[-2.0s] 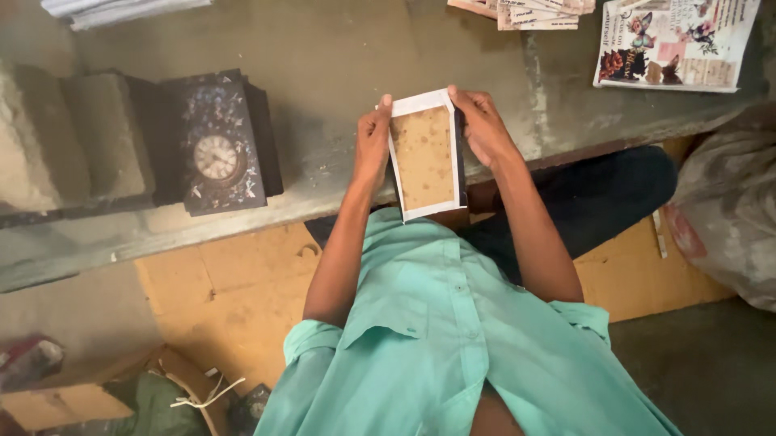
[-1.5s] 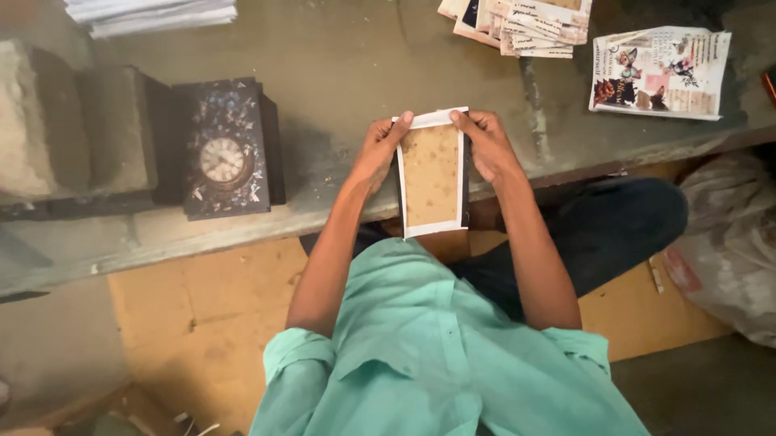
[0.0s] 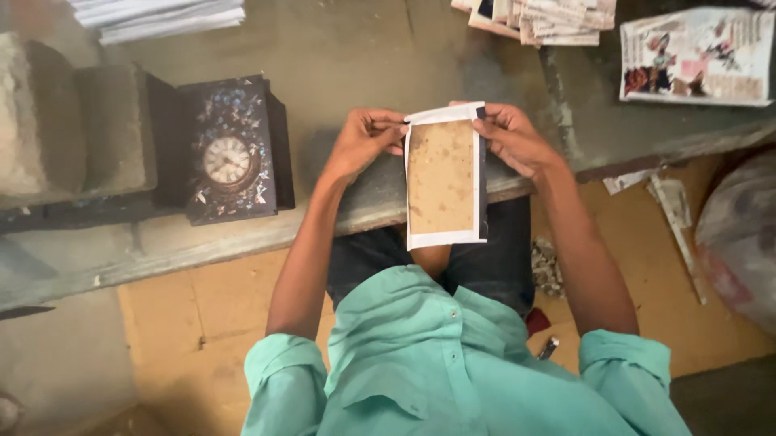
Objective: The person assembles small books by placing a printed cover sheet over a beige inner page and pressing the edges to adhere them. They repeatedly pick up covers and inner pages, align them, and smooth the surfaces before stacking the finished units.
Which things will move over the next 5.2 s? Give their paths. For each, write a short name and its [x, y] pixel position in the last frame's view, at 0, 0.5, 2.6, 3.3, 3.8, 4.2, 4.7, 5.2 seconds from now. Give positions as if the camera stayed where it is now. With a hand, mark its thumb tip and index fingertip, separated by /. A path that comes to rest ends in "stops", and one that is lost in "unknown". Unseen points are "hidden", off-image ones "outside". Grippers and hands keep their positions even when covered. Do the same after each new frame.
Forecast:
beige board wrapped in black printed cover sheet: [444, 176] [441, 167] outside [420, 117] [447, 145] [425, 149] [436, 144] [433, 149]
left hand: [405, 130]/[412, 124] [415, 145]/[398, 106] outside [385, 148]/[388, 122] [403, 140]/[429, 104] [370, 129]/[373, 118] [420, 141]/[421, 97] [416, 159]/[425, 132]
right hand: [474, 123]/[456, 110] [477, 127]/[467, 98] [436, 174]/[447, 158] [481, 153]/[469, 133] [474, 116]/[463, 92] [460, 121]/[449, 100] [473, 124]/[451, 104] [457, 150]/[439, 120]

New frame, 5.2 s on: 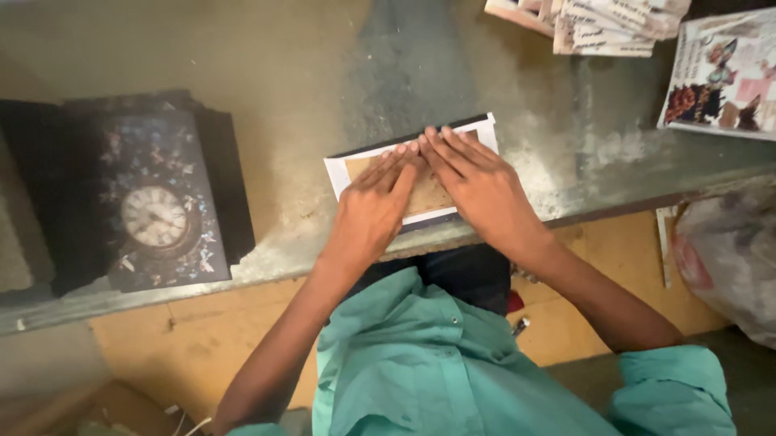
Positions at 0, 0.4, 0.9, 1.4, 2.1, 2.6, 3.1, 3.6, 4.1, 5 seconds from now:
beige board wrapped in black printed cover sheet: [418, 179] [438, 164] [415, 174] [424, 176] [431, 183] [442, 192] [416, 208] [415, 228] [410, 200] [415, 215]
left hand: [397, 188]/[410, 159] [423, 183]/[419, 137] [434, 222]/[392, 158] [393, 131]/[364, 119] [375, 119]/[407, 138] [409, 137]/[420, 125] [388, 138]/[395, 106] [401, 195]/[408, 155] [417, 79]/[420, 51] [403, 171]/[399, 144]
right hand: [447, 182]/[427, 146] [440, 186]/[462, 114] [416, 220]/[424, 161] [410, 220]/[487, 148] [486, 138]/[477, 126] [487, 119]/[471, 128] [450, 149]/[445, 123] [432, 210]/[421, 133] [431, 190]/[415, 158] [435, 137]/[441, 109]

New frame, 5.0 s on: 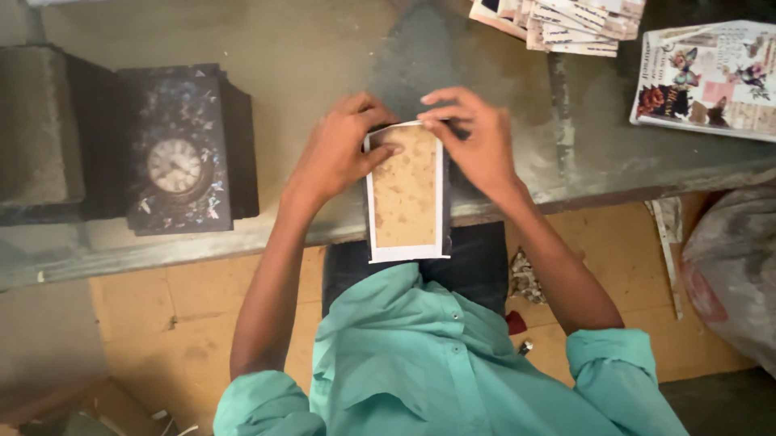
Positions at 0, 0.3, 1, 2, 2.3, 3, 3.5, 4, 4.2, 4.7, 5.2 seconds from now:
beige board wrapped in black printed cover sheet: [406, 191] [401, 191] [404, 200] [408, 198] [410, 210] [410, 204] [414, 175] [487, 153] [441, 168] [431, 172] [427, 175]
left hand: [395, 149]/[392, 125] [392, 144]/[396, 130] [398, 172]/[404, 140] [475, 94]/[505, 58] [472, 95]/[496, 55] unknown
right hand: [425, 124]/[430, 98] [424, 150]/[418, 119] [409, 178]/[414, 120] [410, 187]/[487, 110] [410, 186]/[487, 104] [410, 191]/[491, 111] [415, 206]/[478, 119] [495, 157]/[516, 122] [463, 160]/[460, 142] [496, 124]/[476, 128] [497, 117]/[471, 125]

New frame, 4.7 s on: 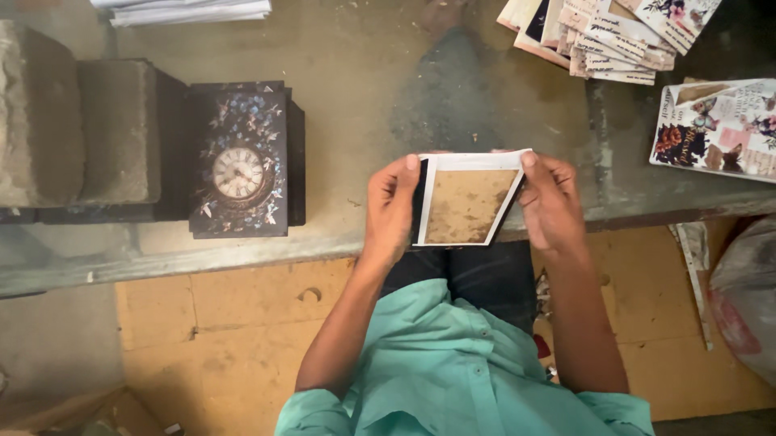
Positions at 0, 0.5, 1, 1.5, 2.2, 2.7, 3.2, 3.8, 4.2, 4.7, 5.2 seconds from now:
beige board wrapped in black printed cover sheet: [466, 201] [462, 203] [461, 204] [464, 214] [466, 210] [468, 213] [466, 215] [462, 212] [463, 211] [461, 217] [462, 222]
left hand: [413, 159]/[441, 167] [413, 158]/[428, 185] [418, 158]/[428, 173] [434, 174]/[446, 166] [456, 166]/[458, 169] [491, 168]/[478, 170] [483, 164]/[477, 167] [481, 163]/[466, 166] [483, 162]/[469, 165] [487, 167]/[476, 169] [488, 170]/[473, 173]
right hand: [531, 158]/[509, 160] [533, 151]/[505, 157] [528, 157]/[507, 185] [514, 163]/[494, 175] [515, 163]/[493, 170] [504, 170]/[487, 169] [486, 180]/[482, 157] [500, 170]/[489, 169] [494, 177]/[487, 171] [496, 168]/[503, 187] [501, 178]/[507, 195]

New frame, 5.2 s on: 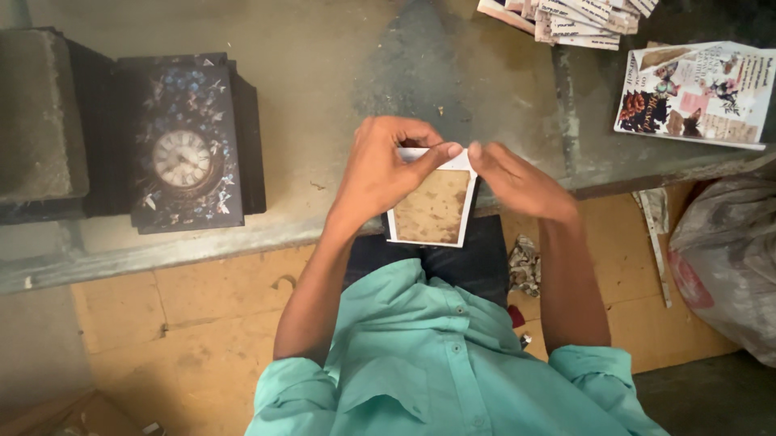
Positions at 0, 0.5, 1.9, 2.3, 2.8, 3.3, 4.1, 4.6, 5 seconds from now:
beige board wrapped in black printed cover sheet: [430, 199] [424, 207] [421, 190] [400, 187] [400, 196] [399, 198] [389, 202] [391, 200] [390, 193]
left hand: [457, 143]/[441, 146] [446, 142]/[436, 146] [393, 166]/[401, 157] [363, 143]/[368, 134] [386, 181]/[388, 147] [360, 97]/[358, 78] [448, 85]/[462, 61] [382, 77]/[391, 40] [375, 90]/[372, 73]
right hand: [471, 151]/[476, 169] [458, 151]/[462, 178] [458, 134]/[444, 164] [428, 144]/[422, 120] [414, 194]/[410, 121] [412, 194]/[402, 155] [399, 193]/[484, 117] [402, 197]/[488, 123] [397, 223]/[461, 134]

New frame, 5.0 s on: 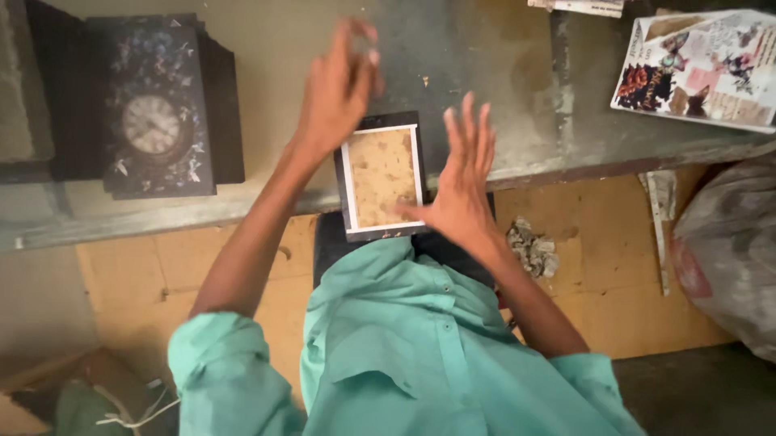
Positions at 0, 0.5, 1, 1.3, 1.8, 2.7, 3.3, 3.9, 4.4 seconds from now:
beige board wrapped in black printed cover sheet: [382, 177] [166, 54] [149, 109] [135, 96] [112, 122] [165, 121] hidden hidden hidden
stack of black clock-print covers: [154, 108] [154, 108] [154, 108] [154, 108] [97, 128] [161, 130] [326, 147] [337, 147] [341, 134]
left hand: [368, 69]/[366, 51] [102, 119]/[79, 87] [232, 188]/[166, 134] [235, 187]/[172, 132] [119, 221]/[113, 209] [123, 197]/[118, 162] [282, 223]/[234, 97] [306, 187]/[244, 92] [355, 191]/[356, 77]
right hand: [390, 209]/[456, 115] [452, 159]/[496, 121] [418, 165]/[410, 189] [357, 177]/[375, 126] [92, 11]/outside [150, 64]/[188, 60] [373, 211]/[401, 43] [369, 193]/[414, 84] [353, 167]/[378, 110]

